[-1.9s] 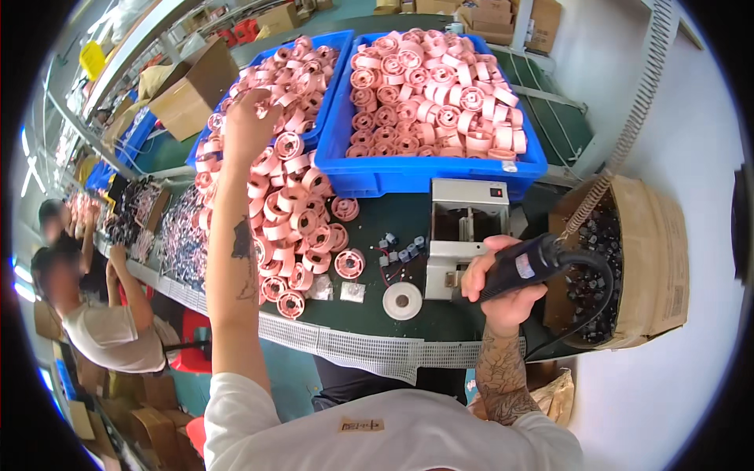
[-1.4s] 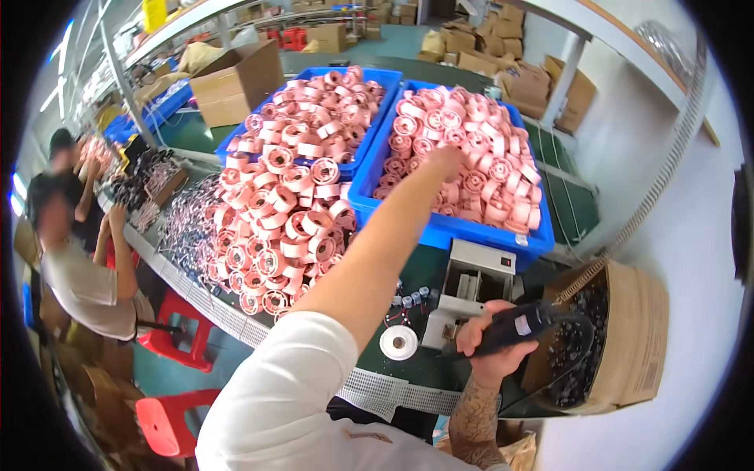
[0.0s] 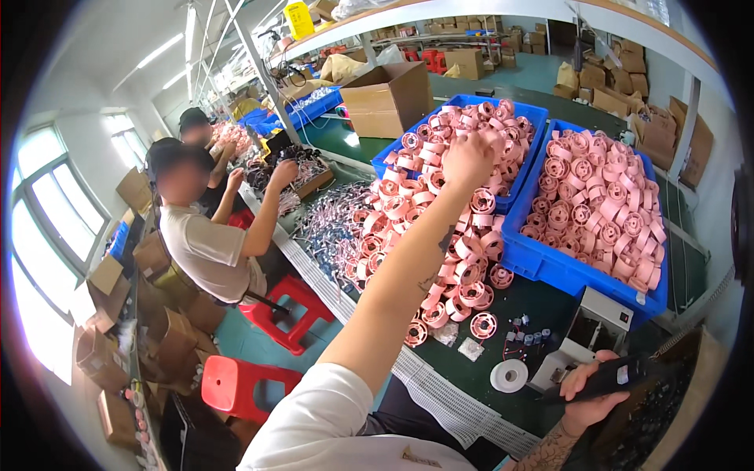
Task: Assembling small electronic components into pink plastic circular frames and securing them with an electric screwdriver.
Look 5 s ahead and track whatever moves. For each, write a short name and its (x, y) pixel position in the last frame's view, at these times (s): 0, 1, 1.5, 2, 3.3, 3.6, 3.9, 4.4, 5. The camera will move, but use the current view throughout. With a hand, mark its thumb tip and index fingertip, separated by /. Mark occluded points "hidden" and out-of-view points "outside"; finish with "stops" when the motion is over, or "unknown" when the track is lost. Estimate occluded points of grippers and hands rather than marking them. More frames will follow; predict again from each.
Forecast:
black electric screwdriver: (607, 378) (604, 378) (615, 377) (618, 381) (624, 398) (622, 391) (621, 394) (621, 394) (625, 400)
pink circular plastic frame: hidden hidden (505, 344) (509, 370) (515, 373) stops
small motor with wires: hidden hidden hidden hidden hidden hidden (517, 327) (514, 334) (508, 372)
left hand: (489, 153)/(479, 148) (470, 176)/(461, 163) (485, 344)/(493, 325) (491, 386)/(503, 367) (543, 336)/(548, 325) (534, 305)/(539, 294) (533, 305)/(540, 294) (519, 340)/(527, 330) (507, 369)/(516, 362)
right hand: (629, 392)/(607, 348) (633, 393)/(608, 344) (636, 405)/(601, 344) (639, 409)/(602, 347) (635, 420)/(615, 369) (640, 418)/(609, 363) (638, 425)/(608, 365) (638, 427)/(610, 364) (628, 443)/(627, 360)

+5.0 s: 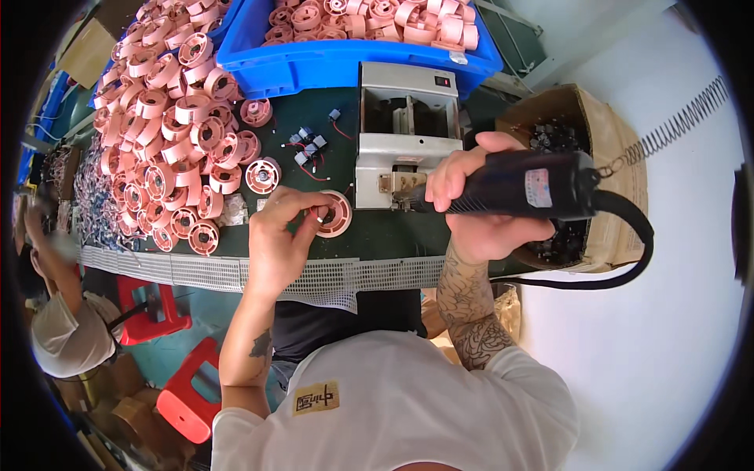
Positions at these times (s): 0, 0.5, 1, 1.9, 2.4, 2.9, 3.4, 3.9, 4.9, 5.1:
black electric screwdriver: (518, 186) (499, 186) (503, 190) (380, 191) (434, 197) (474, 162) (467, 158) (472, 157) (520, 177) (516, 183)
pink circular plastic frame: (330, 214) (330, 214) (326, 217) (318, 217) (323, 221) (111, 16) hidden hidden hidden hidden
small motor with wires: (335, 114) (335, 114) (335, 114) (335, 114) (335, 114) (335, 114) (335, 114) (335, 114) (320, 202) (319, 202)
left hand: (320, 213)/(324, 199) (330, 205)/(332, 190) (326, 208)/(340, 182) (328, 209)/(328, 193) (329, 217)/(329, 204) (132, 2)/(127, 4) (310, 17)/(317, 7) (346, 234)/(328, 196) (327, 206)/(320, 196) (327, 207)/(320, 194)
right hand: (564, 246)/(484, 130) (553, 243)/(464, 139) (575, 269)/(450, 117) (468, 266)/(325, 149) (507, 250)/(388, 134) (530, 195)/(433, 124) (520, 189)/(421, 126) (525, 191)/(419, 121) (566, 220)/(474, 130) (559, 234)/(475, 127)

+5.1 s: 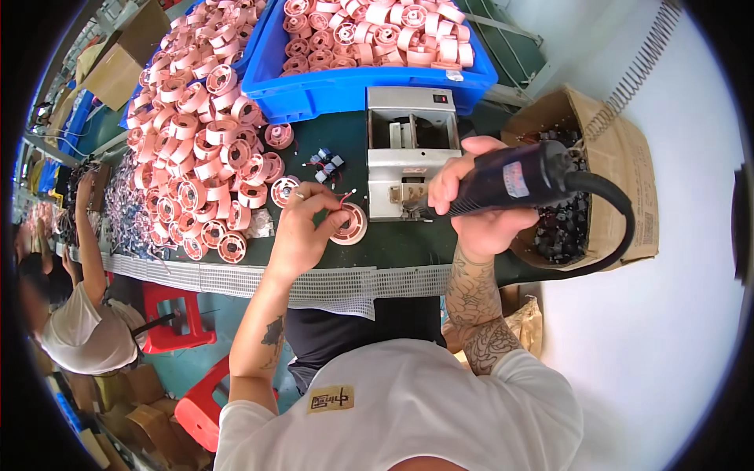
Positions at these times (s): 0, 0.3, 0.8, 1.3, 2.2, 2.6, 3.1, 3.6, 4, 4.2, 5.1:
black electric screwdriver: (504, 180) (492, 180) (490, 178) (476, 189) (400, 184) (416, 187) (404, 184) (477, 168) hidden hidden hidden
pink circular plastic frame: (345, 223) (347, 225) (348, 223) (349, 223) (353, 223) (363, 223) (359, 219) (347, 223) (364, 228) (361, 229) (223, 79)
small motor with wires: (338, 213) (346, 224) (347, 223) (349, 223) (353, 223) (356, 221) (359, 219) (347, 223) (362, 228) (359, 227) hidden
left hand: (345, 217)/(339, 207) (344, 221)/(333, 210) (345, 221)/(342, 206) (348, 219)/(346, 205) (355, 218)/(352, 205) (363, 217)/(361, 206) (364, 214)/(357, 199) (364, 232)/(340, 196) (381, 238)/(366, 207) (378, 241)/(363, 210) (240, 83)/(227, 60)
right hand: (548, 223)/(466, 135) (530, 221)/(461, 142) (528, 217)/(458, 137) (528, 229)/(427, 148) (443, 226)/(347, 154) (468, 220)/(383, 149) (453, 211)/(373, 151) (535, 188)/(443, 130) (503, 191)/(463, 189) (486, 212)/(487, 231) (474, 191)/(436, 176)

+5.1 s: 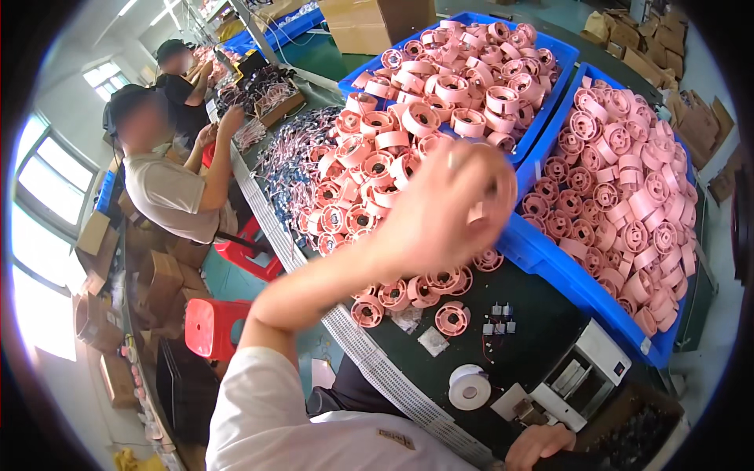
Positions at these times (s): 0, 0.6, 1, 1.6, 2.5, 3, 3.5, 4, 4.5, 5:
black electric screwdriver: hidden hidden hidden (573, 463) (565, 462) (561, 458) (564, 460) (562, 457) (571, 461) outside
pink circular plastic frame: (485, 194) (486, 78) hidden hidden hidden hidden hidden hidden hidden hidden
pink circular plastic frame: hidden hidden hidden (597, 233) (503, 361) (471, 392) stops
small motor with wires: hidden hidden hidden hidden hidden hidden hidden (512, 331) (490, 395) (470, 393)
left hand: (495, 205)/(504, 176) (507, 96)/(482, 68) (513, 86)/(484, 56) (580, 260)/(596, 239) (516, 354)/(517, 340) (470, 404)/(484, 370) (461, 365)/(459, 352) (500, 328)/(503, 318) (484, 382)/(484, 374) (475, 385)/(476, 374)
right hand: (554, 466)/(547, 452) (556, 467)/(549, 451) (556, 465)/(547, 452) (571, 469)/(550, 442) outside/(542, 441) outside/(539, 436) outside/(539, 439) outside/(533, 433) outside/(546, 440) outside/(587, 455)

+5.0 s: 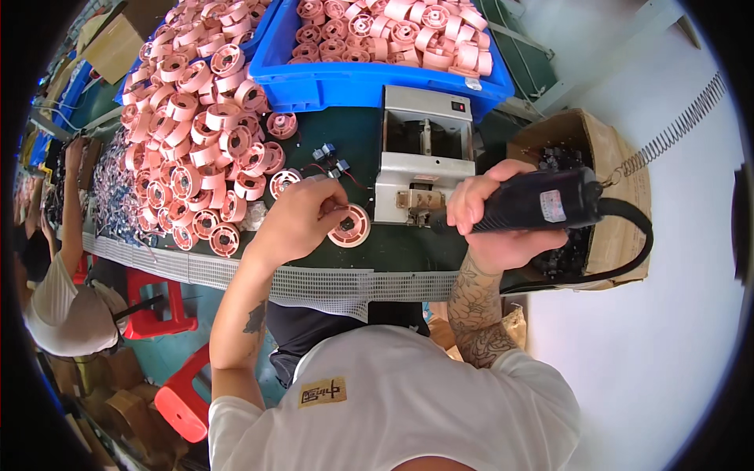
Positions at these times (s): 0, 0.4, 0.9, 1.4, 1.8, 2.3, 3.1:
black electric screwdriver: (530, 201) (510, 197) (546, 225) (524, 211) (480, 186) (427, 79) hidden
left hand: (345, 215)/(338, 206) (345, 220)/(335, 200) (336, 209)/(318, 174) (329, 212)/(312, 180) (326, 272)/(309, 252) (331, 302)/(326, 289) (323, 291)/(324, 296)
right hand: (576, 245)/(495, 165) (547, 247)/(477, 156) (575, 264)/(506, 183) (545, 226)/(490, 176) (442, 241)/(446, 175) (375, 258)/(365, 232) (331, 287)/(329, 284)

